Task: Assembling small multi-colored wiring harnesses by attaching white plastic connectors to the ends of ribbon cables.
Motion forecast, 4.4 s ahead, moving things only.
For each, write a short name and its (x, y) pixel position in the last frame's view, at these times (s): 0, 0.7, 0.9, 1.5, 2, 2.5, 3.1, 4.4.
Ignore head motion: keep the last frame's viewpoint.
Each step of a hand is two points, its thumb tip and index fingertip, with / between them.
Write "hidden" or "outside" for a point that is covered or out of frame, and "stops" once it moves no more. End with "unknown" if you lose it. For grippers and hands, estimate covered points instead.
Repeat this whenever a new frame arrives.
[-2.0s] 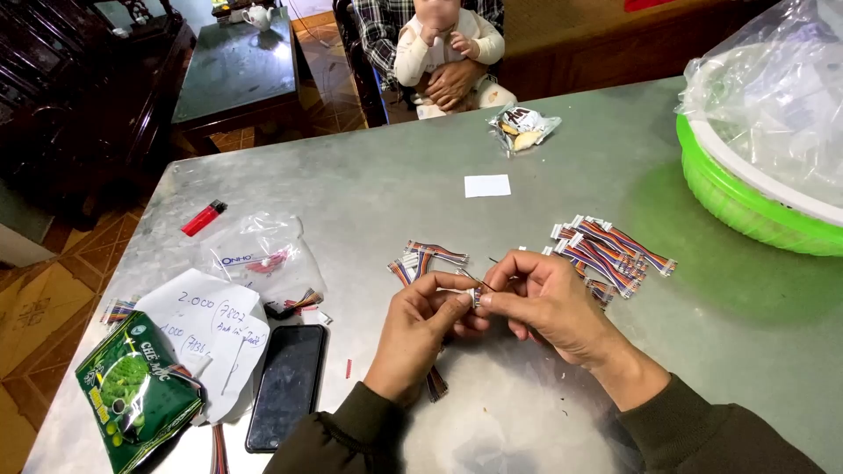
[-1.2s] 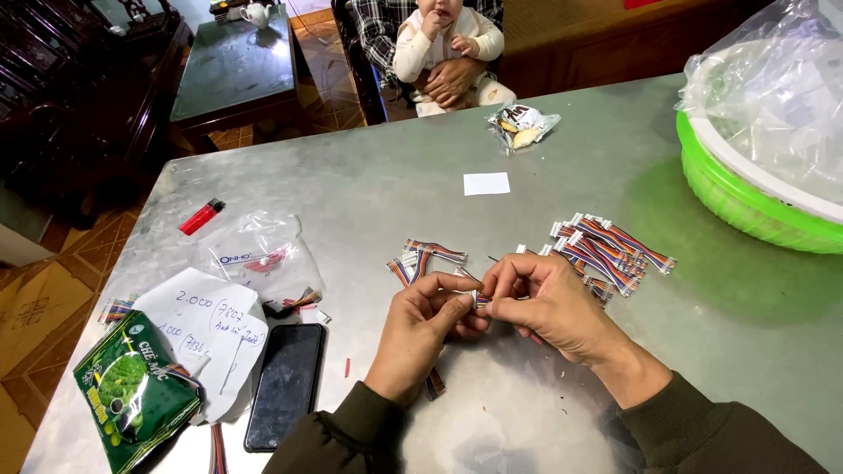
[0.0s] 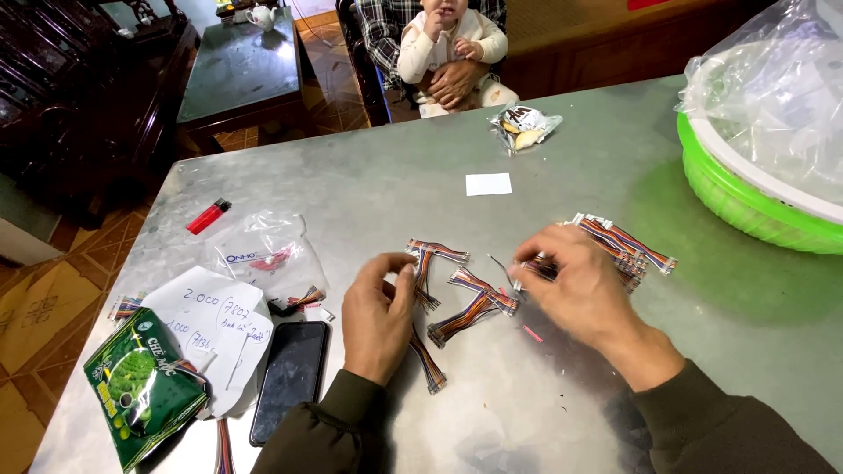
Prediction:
multi-colored ribbon cable: (483, 291) (478, 274) (474, 275) (477, 282) (463, 296) (482, 303) (460, 288) (497, 285)
multi-colored ribbon cable: (458, 320) (484, 305) (454, 334) stops
left hand: (407, 268)/(416, 261) (411, 294)/(419, 260) (413, 294)/(421, 261) (467, 294)/(463, 273) (425, 295)/(428, 295) (448, 299)/(449, 307) (423, 295)/(430, 300) (496, 317)/(469, 295)
right hand: (518, 273)/(515, 264) (498, 281)/(490, 281) (497, 282)/(491, 282) (495, 275)/(489, 272) (481, 283)/(491, 316) (493, 307)/(480, 314) (493, 301)/(476, 291) (487, 280)/(492, 292)

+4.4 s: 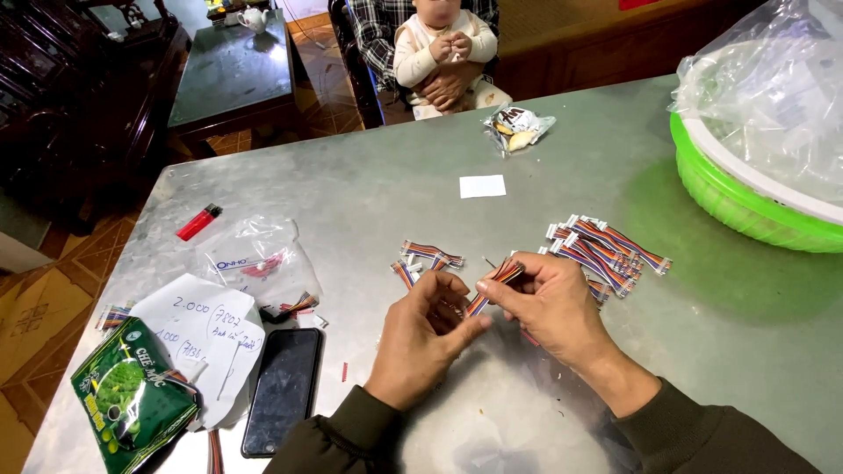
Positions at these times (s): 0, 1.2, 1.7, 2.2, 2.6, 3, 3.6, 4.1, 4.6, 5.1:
multi-colored ribbon cable: (491, 287) (498, 273) (501, 278) (500, 276) (506, 277) (498, 285) (494, 296) (487, 286) stops
left hand: (491, 320)/(463, 298) (467, 316)/(484, 296) (474, 323)/(472, 320) (460, 291)/(457, 276) (455, 286)/(458, 275) (453, 287)/(461, 268) (453, 292)/(461, 275) (462, 289)/(466, 285) (467, 303)/(469, 278) (464, 303)/(470, 278)
right hand: (481, 283)/(487, 294) (487, 269)/(486, 266) (485, 278)/(490, 278) (488, 295)/(486, 287) (479, 294)/(482, 283) (475, 302)/(476, 293) (470, 312)/(474, 305) (474, 300)/(475, 298) (479, 302)/(484, 297) (473, 305)/(482, 301)

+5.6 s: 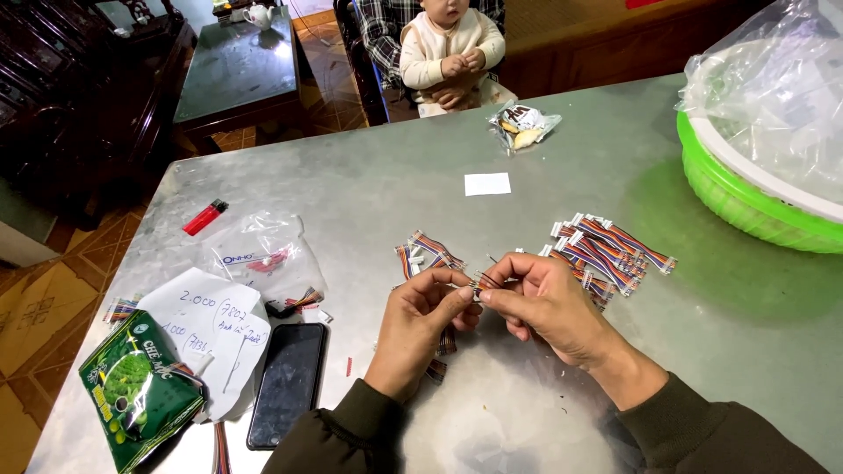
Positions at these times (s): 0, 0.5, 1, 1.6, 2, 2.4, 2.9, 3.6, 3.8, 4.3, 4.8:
right hand: (480, 293)/(487, 297) (485, 296)/(492, 296) (484, 300)/(493, 298) (481, 292)/(486, 296) (481, 293)/(490, 295) (486, 299)/(503, 299) (478, 302)/(489, 299) (481, 297)/(491, 297) (488, 297)/(506, 298) stops

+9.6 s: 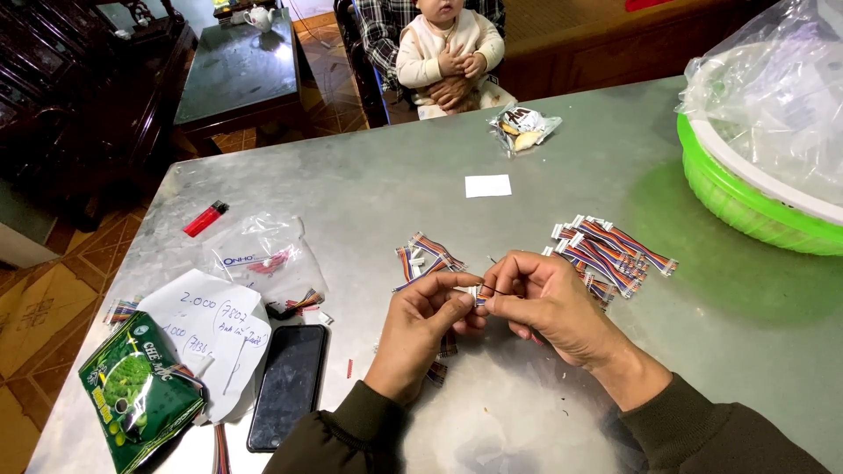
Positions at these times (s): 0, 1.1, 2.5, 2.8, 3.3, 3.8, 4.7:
multi-colored ribbon cable: (439, 252) (439, 252) (467, 309) (432, 279) (459, 282) stops
multi-colored ribbon cable: hidden hidden (487, 318) (479, 323) (498, 288) (503, 274) (508, 267)
left hand: (473, 296)/(480, 283) (473, 297)/(478, 290) (443, 309)/(461, 307) (416, 289)/(429, 263) (434, 277)/(428, 254) (497, 312)/(469, 287) (453, 303)/(458, 297)
right hand: (483, 303)/(508, 305) (486, 299)/(505, 306) (499, 306)/(476, 292) (495, 323)/(482, 317) (484, 291)/(478, 275) (486, 275)/(493, 277) (497, 262)/(498, 265)

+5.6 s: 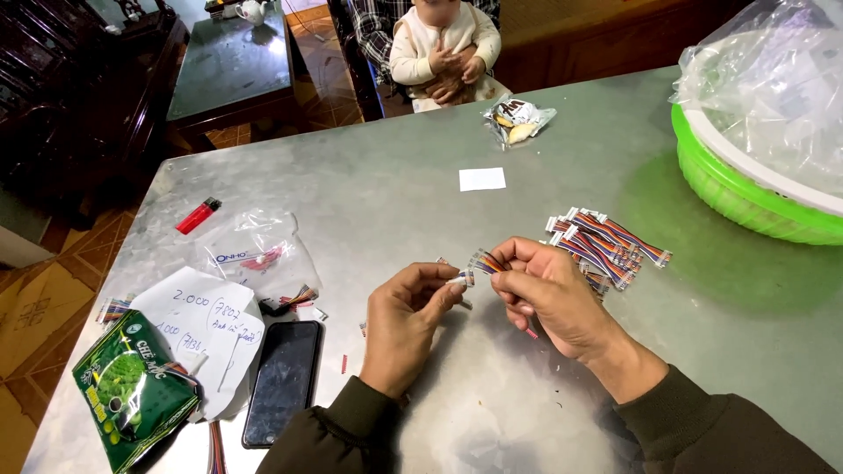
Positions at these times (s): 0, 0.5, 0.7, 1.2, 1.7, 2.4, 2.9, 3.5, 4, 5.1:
multi-colored ribbon cable: (493, 265) (494, 267) (492, 267) (490, 272) (494, 269) (494, 274) (490, 277) (486, 283) (480, 281) (497, 276)
left hand: (463, 285)/(458, 275) (459, 282)/(455, 270) (462, 285)/(457, 272) (462, 287)/(464, 284) (467, 290)/(459, 282) (465, 295)/(449, 277) (455, 284)/(459, 273) (459, 285)/(465, 279) (457, 285)/(467, 279) (464, 293)/(475, 278)
right hand: (492, 281)/(488, 275) (483, 289)/(480, 280) (479, 291)/(480, 280) (475, 284)/(488, 286) (478, 287)/(483, 290) (475, 285)/(479, 284) (476, 290)/(477, 288) (475, 296)/(479, 295) (472, 293)/(476, 297) (481, 294)/(489, 297)

